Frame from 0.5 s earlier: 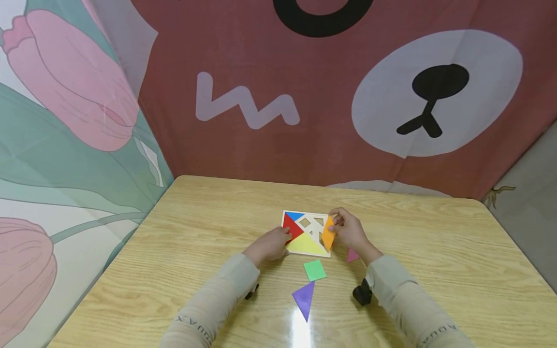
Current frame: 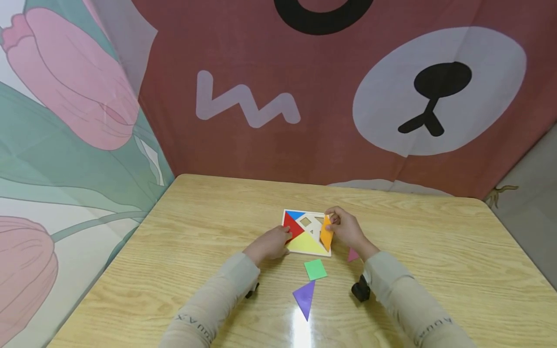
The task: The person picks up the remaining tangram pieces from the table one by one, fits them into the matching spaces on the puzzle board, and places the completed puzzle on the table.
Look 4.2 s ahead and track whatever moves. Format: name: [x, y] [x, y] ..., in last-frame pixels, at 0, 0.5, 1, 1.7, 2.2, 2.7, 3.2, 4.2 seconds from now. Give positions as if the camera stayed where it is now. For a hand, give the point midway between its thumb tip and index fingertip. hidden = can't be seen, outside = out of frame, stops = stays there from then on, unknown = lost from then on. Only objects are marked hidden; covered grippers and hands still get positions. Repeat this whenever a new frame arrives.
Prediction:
right hand: [328, 221] [326, 223] [322, 224] [321, 227] [322, 231] [322, 233] [324, 234] [328, 242]

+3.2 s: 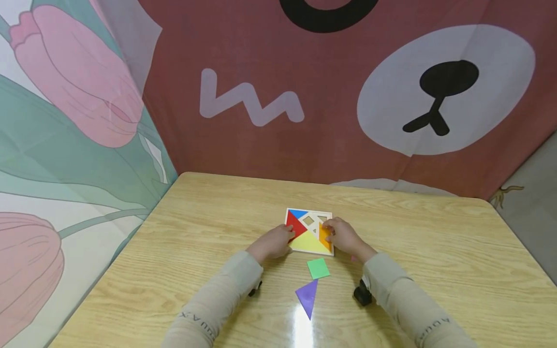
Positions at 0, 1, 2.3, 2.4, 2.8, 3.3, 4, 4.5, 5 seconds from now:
right hand: [327, 233] [331, 241] [329, 256] [329, 257] [325, 261] [322, 267] [321, 270] [321, 269] [327, 270]

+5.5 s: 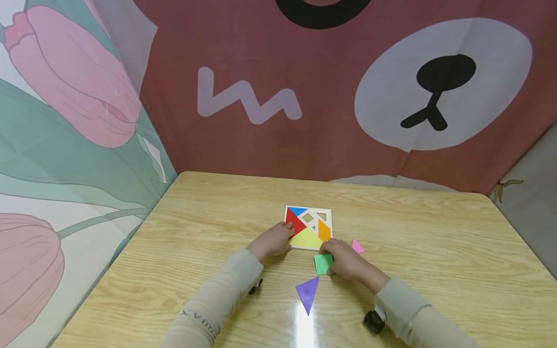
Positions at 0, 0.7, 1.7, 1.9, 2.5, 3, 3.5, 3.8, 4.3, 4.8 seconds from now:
green square tangram piece: [324, 264] [322, 260] [321, 240] [320, 237] [322, 229] [323, 224] [321, 222] [320, 221] [317, 220] [315, 218]
right hand: [327, 266] [327, 257] [328, 238] [327, 236] [330, 230] [331, 225] [329, 223] [327, 221] [324, 220] [323, 218]

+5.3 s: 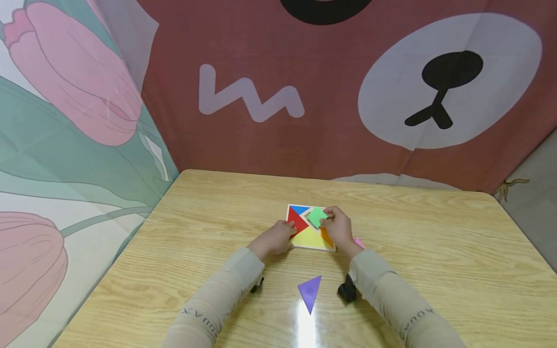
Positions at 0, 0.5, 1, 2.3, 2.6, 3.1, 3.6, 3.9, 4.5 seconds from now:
right hand: [325, 217] [322, 216] [321, 215] [316, 214] [316, 215] [315, 214] [314, 213] [315, 215] [314, 221]

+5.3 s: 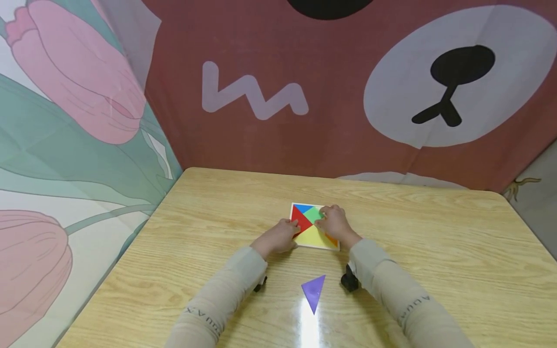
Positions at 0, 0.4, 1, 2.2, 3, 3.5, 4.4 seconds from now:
right hand: [320, 217] [324, 217] [330, 221] [339, 235] [349, 240] [354, 243] [361, 248]

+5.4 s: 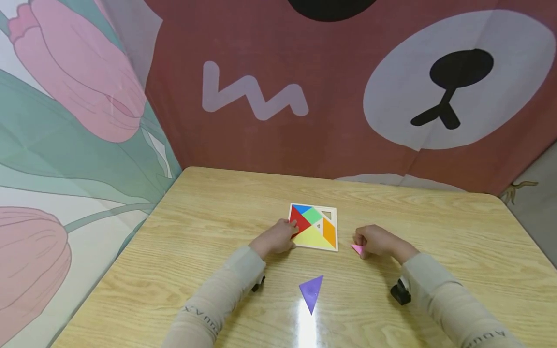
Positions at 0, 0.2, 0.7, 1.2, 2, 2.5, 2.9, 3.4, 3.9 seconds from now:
small pink triangle tangram piece: [359, 249] [361, 250] [361, 248] [358, 245] [354, 241] [347, 239] [340, 237] [336, 233] [332, 230]
right hand: [363, 252] [364, 250] [364, 244] [358, 240] [354, 234] [349, 231] [342, 230] [340, 226] [337, 223]

